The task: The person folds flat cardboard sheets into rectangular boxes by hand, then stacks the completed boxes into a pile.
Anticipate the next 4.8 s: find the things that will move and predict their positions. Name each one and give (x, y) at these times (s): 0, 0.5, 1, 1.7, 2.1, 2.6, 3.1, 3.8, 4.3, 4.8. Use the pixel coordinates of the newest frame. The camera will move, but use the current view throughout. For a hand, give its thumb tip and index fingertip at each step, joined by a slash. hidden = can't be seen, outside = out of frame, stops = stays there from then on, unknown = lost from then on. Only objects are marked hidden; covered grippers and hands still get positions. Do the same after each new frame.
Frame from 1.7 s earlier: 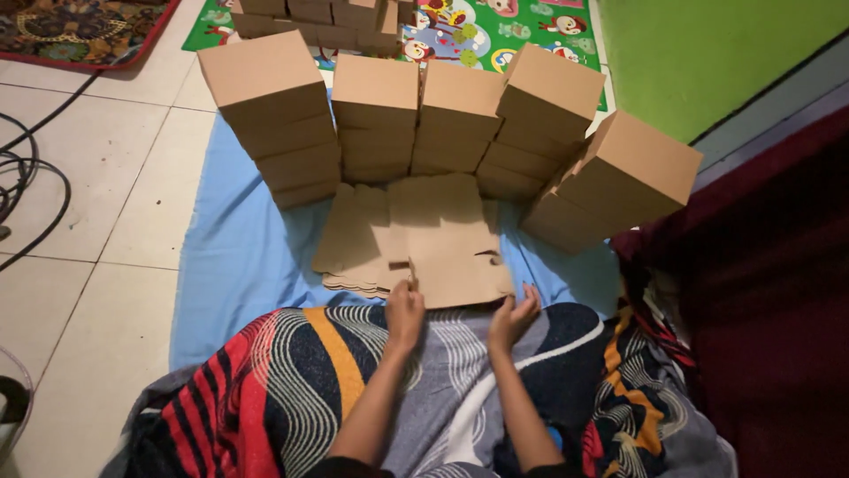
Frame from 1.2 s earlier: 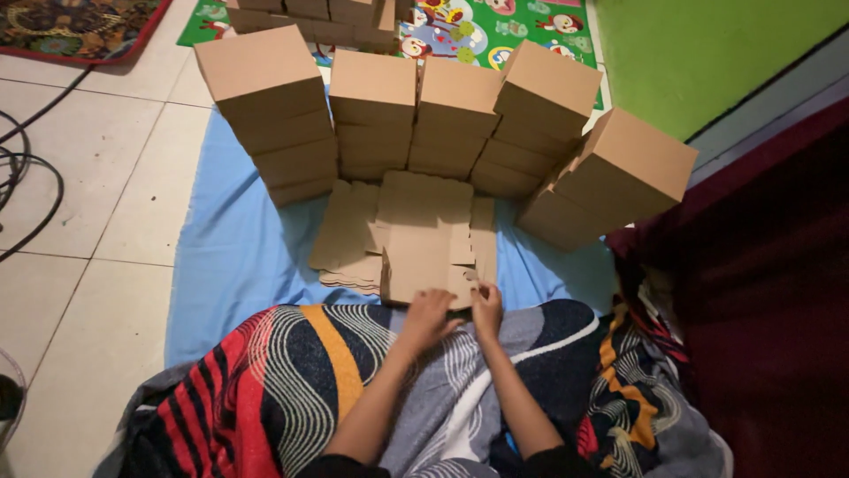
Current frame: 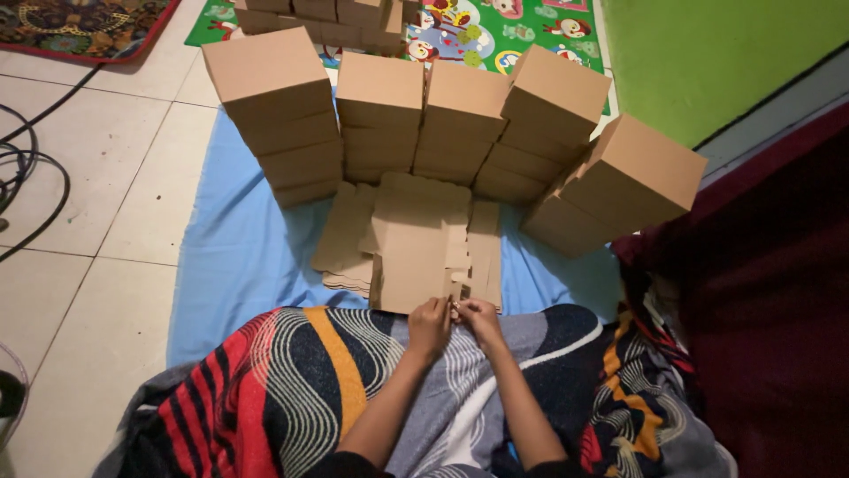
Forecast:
brown cardboard folding box with scalloped lid: (418, 247) (419, 246) (417, 246) (416, 247) (428, 250) (418, 277) (408, 289) (420, 271) (427, 282) (428, 284)
left hand: (450, 304)/(446, 307) (449, 316)/(451, 304) (442, 316)/(449, 305) (445, 317)/(442, 302) (449, 314)/(449, 302) (440, 285)/(436, 273) (437, 279)/(435, 261) (443, 298)/(442, 293) (449, 312)/(448, 307) (452, 311)/(454, 308)
right hand: (454, 307)/(454, 304) (460, 310)/(460, 303) (456, 311)/(454, 306) (444, 305)/(448, 304) (447, 298)/(453, 285) (443, 315)/(445, 299) (432, 347)/(433, 298) (459, 307)/(463, 298) (462, 298)/(460, 298) (466, 305)/(470, 303)

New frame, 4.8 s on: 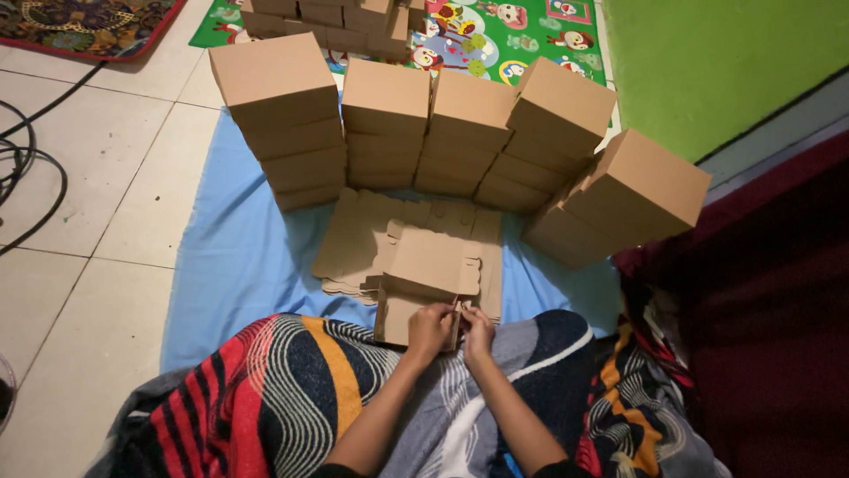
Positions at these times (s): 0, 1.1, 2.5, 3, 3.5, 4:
brown cardboard folding box with scalloped lid: (426, 288) (424, 286) (435, 279) (437, 285) (467, 278) (463, 286)
left hand: (450, 316)/(451, 313) (448, 315)/(451, 308) (395, 294)/(387, 289) (401, 294)/(405, 278) (423, 294)/(429, 280) (424, 295)/(431, 278)
right hand: (464, 310)/(467, 308) (463, 305)/(466, 303) (461, 305)/(465, 304) (456, 294)/(457, 278) (419, 261)/(421, 263) (445, 255)/(450, 257)

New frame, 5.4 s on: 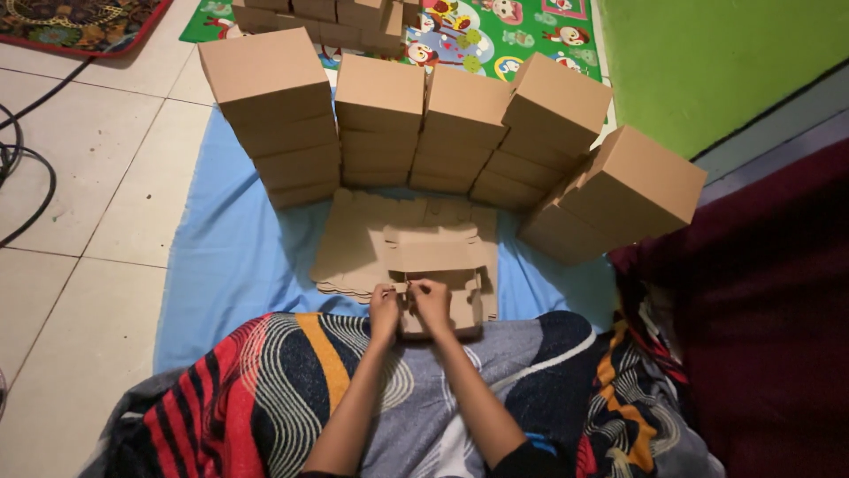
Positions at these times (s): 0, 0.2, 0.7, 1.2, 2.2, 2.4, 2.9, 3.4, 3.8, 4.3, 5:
brown cardboard folding box with scalloped lid: (438, 281) (440, 280) (440, 284) (440, 287) (447, 283) (451, 273) (422, 298) (410, 292) stops
left hand: (393, 293)/(397, 289) (397, 296)/(400, 292) (404, 295)/(408, 291) (400, 295)/(406, 295) (411, 296)/(412, 288) (403, 290)/(408, 274) (441, 305)/(431, 295) (438, 306)/(435, 310) (445, 315)/(450, 303) (443, 317)/(451, 309) (447, 315)/(454, 311)
right hand: (412, 287)/(408, 285) (413, 289)/(412, 282) (415, 291)/(417, 287) (414, 292)/(420, 289) (496, 265)/(510, 267) (504, 266)/(513, 254) (466, 289)/(458, 291) (463, 300)/(458, 299) (462, 307)/(458, 306) stops

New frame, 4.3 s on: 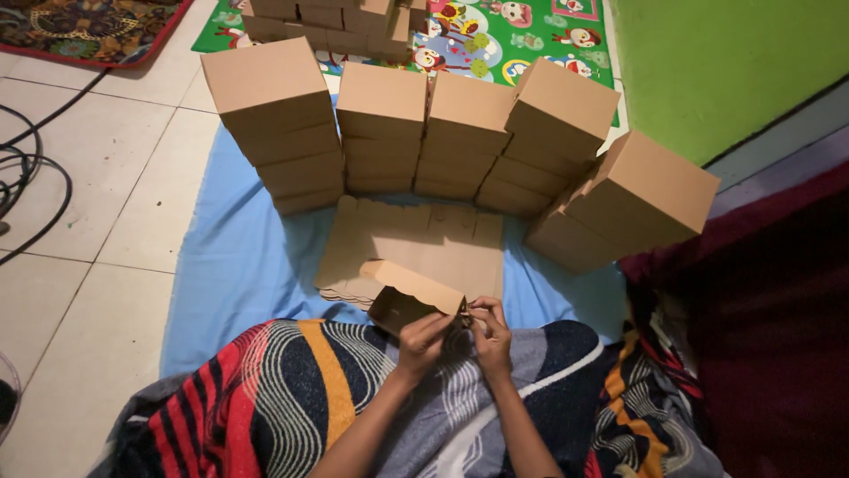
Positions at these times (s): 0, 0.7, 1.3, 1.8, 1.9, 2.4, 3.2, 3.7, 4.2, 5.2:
brown cardboard folding box with scalloped lid: (415, 303) (417, 299) (418, 294) (421, 298) (420, 298) (435, 312) (453, 297) (449, 301) (456, 303) (452, 308)
left hand: (448, 324)/(456, 316) (452, 322)/(459, 318) (442, 323)/(452, 316) (452, 328)/(459, 321) (455, 330)/(461, 322) (416, 308)/(382, 286) (411, 290)/(417, 283) (402, 292)/(414, 289) (424, 299)/(428, 299) (422, 299)/(427, 298)
right hand: (467, 317)/(464, 314) (468, 316)/(464, 315) (460, 316)/(459, 315) (466, 322)/(468, 321) (464, 323)/(467, 321) (472, 304)/(486, 308) (410, 310)/(416, 304) (442, 300)/(446, 299) (436, 303)/(440, 303) (433, 306)/(432, 305)

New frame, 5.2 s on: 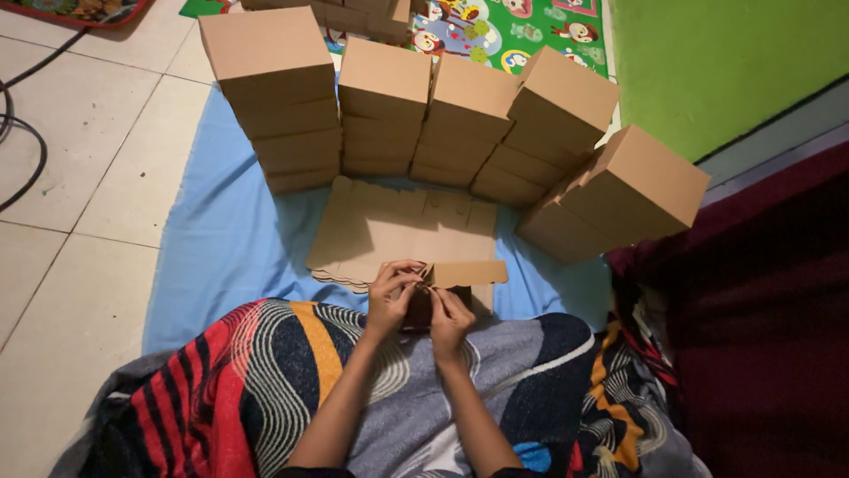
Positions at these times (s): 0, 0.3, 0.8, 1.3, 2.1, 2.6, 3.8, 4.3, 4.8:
brown cardboard folding box with scalloped lid: (448, 291) (449, 288) (444, 284) (442, 288) (441, 286) (437, 289) (425, 303) stops
left hand: (419, 281)/(424, 280) (416, 285)/(424, 284) (424, 288)/(414, 264) (413, 286)/(414, 258) (408, 284)/(410, 255) (398, 293)/(401, 263) (400, 307)/(371, 297) (398, 311)/(372, 292) (395, 304)/(374, 279)
right hand: (430, 288)/(429, 287) (429, 288)/(429, 287) (424, 302)/(430, 279) (484, 235)/(485, 224) (540, 96)/(556, 70) (477, 267)/(482, 276) (454, 298)/(464, 291) (453, 301)/(466, 292) (447, 309)/(465, 288)

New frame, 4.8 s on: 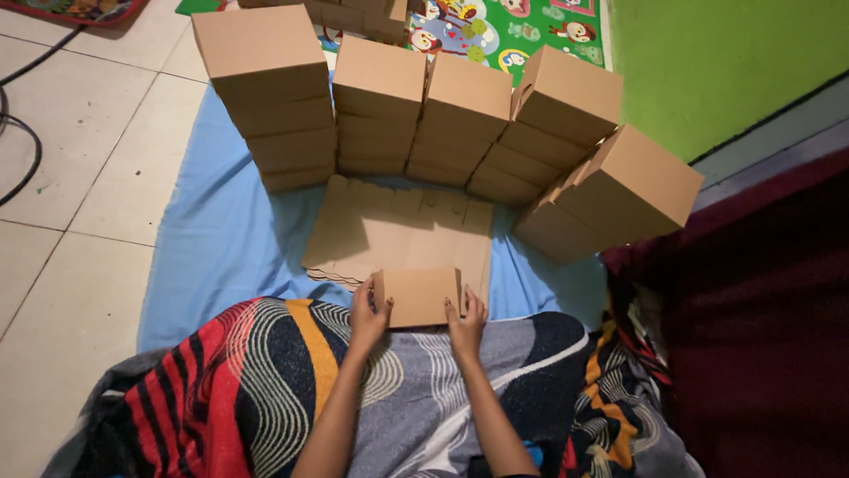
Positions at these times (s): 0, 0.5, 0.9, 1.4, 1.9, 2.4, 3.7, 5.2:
left hand: (393, 302)/(372, 277) (392, 288)/(372, 267) (378, 281)/(376, 270) (386, 282)/(376, 267) (394, 283)/(384, 265) (401, 286)/(385, 266) (405, 288)/(386, 264) (407, 287)/(388, 274)
right hand: (445, 307)/(463, 286) (446, 298)/(466, 269) (468, 283)/(467, 276) (459, 285)/(462, 270) (447, 286)/(459, 263) (463, 285)/(465, 270) (444, 281)/(457, 263) (442, 281)/(455, 264)

